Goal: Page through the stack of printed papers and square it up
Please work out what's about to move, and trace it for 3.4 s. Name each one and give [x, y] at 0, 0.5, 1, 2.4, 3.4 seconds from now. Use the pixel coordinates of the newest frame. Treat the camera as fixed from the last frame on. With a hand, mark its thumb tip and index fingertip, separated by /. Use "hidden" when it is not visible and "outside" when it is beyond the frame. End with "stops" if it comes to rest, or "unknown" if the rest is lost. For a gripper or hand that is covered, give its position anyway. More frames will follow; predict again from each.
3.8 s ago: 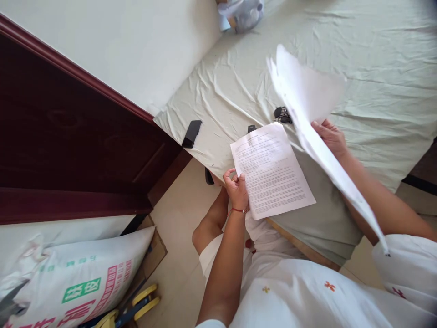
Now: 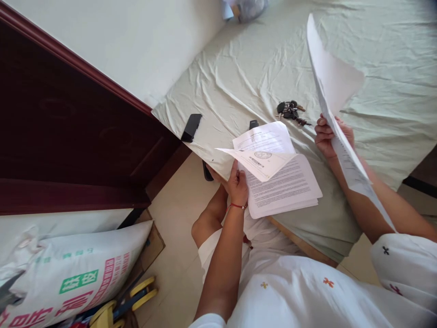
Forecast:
stack of printed white papers: hidden [284, 172] [286, 164] [281, 159] [279, 160]

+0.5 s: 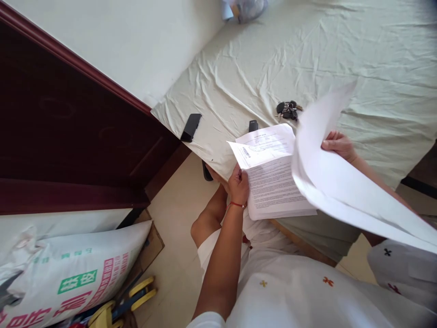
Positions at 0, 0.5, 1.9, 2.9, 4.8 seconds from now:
stack of printed white papers: [283, 171] [286, 164] [281, 159] [278, 160] [275, 166]
left hand: [246, 169]/[247, 164] [242, 169]/[236, 159] [243, 170]/[243, 164] [243, 169]/[243, 167] [245, 171]/[244, 163]
right hand: [315, 146]/[319, 141] [309, 140]/[309, 135] [297, 136]/[301, 124] [295, 140]/[300, 137] unknown

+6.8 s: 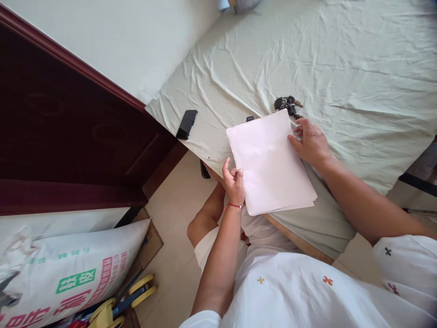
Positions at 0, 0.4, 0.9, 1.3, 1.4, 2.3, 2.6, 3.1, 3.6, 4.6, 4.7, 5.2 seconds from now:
stack of printed white papers: [270, 164] [270, 164] [269, 163] [270, 166] [269, 170] [281, 191] [282, 194] [284, 197] [285, 199] [281, 203] stops
left hand: [241, 168]/[228, 158] [241, 169]/[228, 159] [240, 167]/[230, 157] [237, 165]/[230, 158] [232, 163]/[232, 158] [247, 158]/[249, 156] [248, 158]/[249, 157] [250, 155]/[252, 160] [254, 158]/[257, 162] [253, 158]/[256, 169] [253, 158]/[256, 171] [252, 158]/[251, 174]
right hand: [288, 138]/[290, 126] [288, 136]/[290, 124] [287, 136]/[289, 130] [284, 150]/[287, 151] [284, 154]/[286, 156] [252, 149]/[248, 146] [250, 154]/[248, 156] [251, 155]/[251, 161] [255, 150]/[255, 156] [246, 153]/[246, 156] [246, 152]/[247, 157] [244, 151]/[252, 158]

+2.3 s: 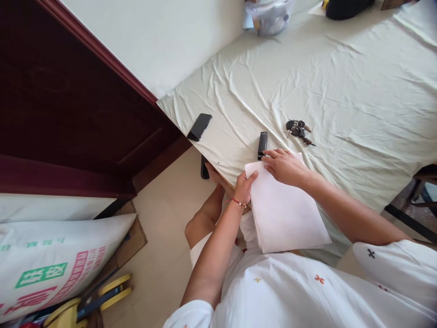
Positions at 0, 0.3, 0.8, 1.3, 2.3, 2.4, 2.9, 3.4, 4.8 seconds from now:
stack of printed white papers: [287, 205] [287, 208] [289, 211] [290, 212] [286, 215] [285, 215] [285, 217] [284, 215] [284, 198]
left hand: [260, 171]/[259, 168] [261, 171]/[259, 169] [264, 169]/[262, 172] [267, 172]/[266, 175] [266, 171]/[264, 181] [267, 172]/[264, 182] [266, 172]/[260, 185] [257, 171]/[259, 182] [243, 160]/[242, 173]
right hand: [265, 163]/[259, 159] [262, 167]/[258, 168] [264, 168]/[262, 173] [267, 164]/[265, 169] [258, 165]/[257, 168] [258, 165]/[258, 169] [258, 164]/[264, 171] [268, 169]/[267, 174] [292, 167]/[289, 164]

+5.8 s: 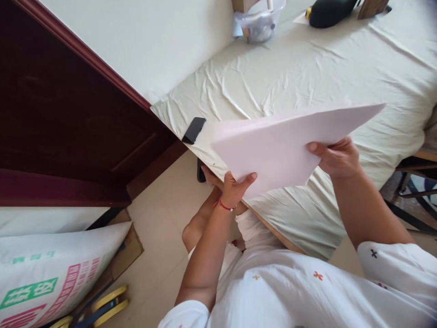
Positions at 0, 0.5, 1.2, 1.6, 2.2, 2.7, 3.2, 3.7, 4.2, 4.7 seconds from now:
stack of printed white papers: [280, 150] [276, 170] [275, 191] [278, 201] [278, 204] [278, 205] [277, 208] [276, 208] [280, 201] [282, 199]
left hand: [256, 174]/[252, 168] [256, 174]/[255, 170] [244, 168]/[249, 169] [250, 172]/[255, 176] [250, 175]/[253, 178] [250, 177]/[253, 179] [250, 177]/[255, 178] [249, 178]/[252, 176] [248, 175]/[251, 171] [246, 168]/[247, 170]
right hand: [306, 148]/[308, 142] [289, 165]/[286, 158] [287, 180]/[285, 185] [294, 157]/[294, 166] [297, 158]/[290, 158] [298, 158]/[292, 161] [296, 164]/[296, 168] [297, 165]/[292, 167] [299, 167]/[289, 170] [293, 174]/[292, 181]

